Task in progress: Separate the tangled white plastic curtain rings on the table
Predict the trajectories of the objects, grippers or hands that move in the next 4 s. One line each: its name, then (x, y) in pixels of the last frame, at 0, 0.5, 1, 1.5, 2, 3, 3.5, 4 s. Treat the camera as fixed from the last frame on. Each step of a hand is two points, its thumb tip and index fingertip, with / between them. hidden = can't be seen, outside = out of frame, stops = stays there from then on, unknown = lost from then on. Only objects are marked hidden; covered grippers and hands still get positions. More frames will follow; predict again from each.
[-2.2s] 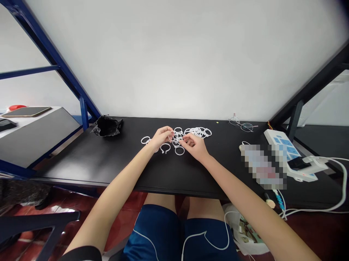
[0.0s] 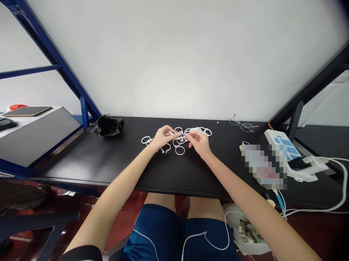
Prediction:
white plastic curtain ring: (166, 148) (166, 148) (167, 147) (169, 142) (176, 139) (179, 137) (178, 138) (176, 138)
left hand: (179, 135)/(173, 133) (172, 137)/(173, 138) (167, 145)/(167, 145) (172, 139)/(172, 137) (177, 132)/(176, 133) (177, 136)/(179, 131) (182, 146)/(183, 137) (184, 143)/(181, 138)
right hand: (185, 134)/(188, 137) (186, 134)/(188, 138) (185, 135)/(187, 139) (185, 136)/(187, 139) (179, 145)/(181, 140) (182, 142)/(182, 142) (179, 144)/(180, 145) (179, 143)/(179, 145)

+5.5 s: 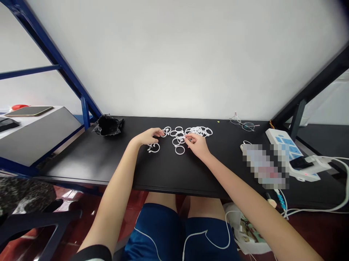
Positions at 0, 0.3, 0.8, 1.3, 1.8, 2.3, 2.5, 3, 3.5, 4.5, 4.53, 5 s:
white plastic curtain ring: (154, 148) (154, 148) (154, 148) (157, 144) (171, 135) (179, 135) (179, 135) (178, 136) (177, 136) (176, 135) (176, 135) (160, 132)
left hand: (155, 141)/(163, 136) (156, 140)/(162, 135) (155, 148)/(162, 139) (160, 143)/(162, 136) (175, 134)/(170, 130) (180, 137)/(175, 133) (179, 137)/(176, 133) (177, 134)/(174, 132) (179, 141)/(179, 132) (180, 141)/(181, 136) (180, 141)/(181, 135) (165, 137)/(162, 132)
right hand: (185, 140)/(184, 138) (185, 140)/(184, 138) (185, 140)/(184, 139) (185, 140)/(184, 139) (179, 143)/(180, 142) (183, 139)/(183, 138) (183, 138)/(183, 138) (181, 142)/(180, 140) stops

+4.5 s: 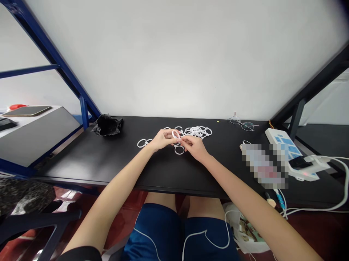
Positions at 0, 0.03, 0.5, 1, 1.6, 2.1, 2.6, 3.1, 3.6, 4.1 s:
white plastic curtain ring: (176, 135) (176, 135) (160, 132) (162, 134) (158, 135) stops
white plastic curtain ring: (142, 144) (142, 144) (142, 144) (142, 144) (142, 144) (143, 143) (164, 136) (177, 140) stops
left hand: (180, 141)/(181, 136) (180, 141)/(181, 135) (165, 137)/(162, 132) (165, 138)/(166, 131) (160, 135)/(156, 130) (150, 143)/(153, 139) (161, 138)/(162, 138) (179, 139)/(178, 139) (179, 136)/(179, 136) (182, 140)/(184, 138)

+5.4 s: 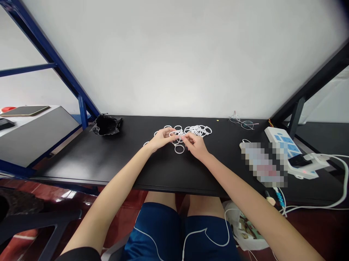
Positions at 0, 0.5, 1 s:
white plastic curtain ring: (173, 136) (165, 135) (165, 139)
left hand: (179, 137)/(177, 133) (171, 137)/(166, 133) (154, 139)/(155, 136)

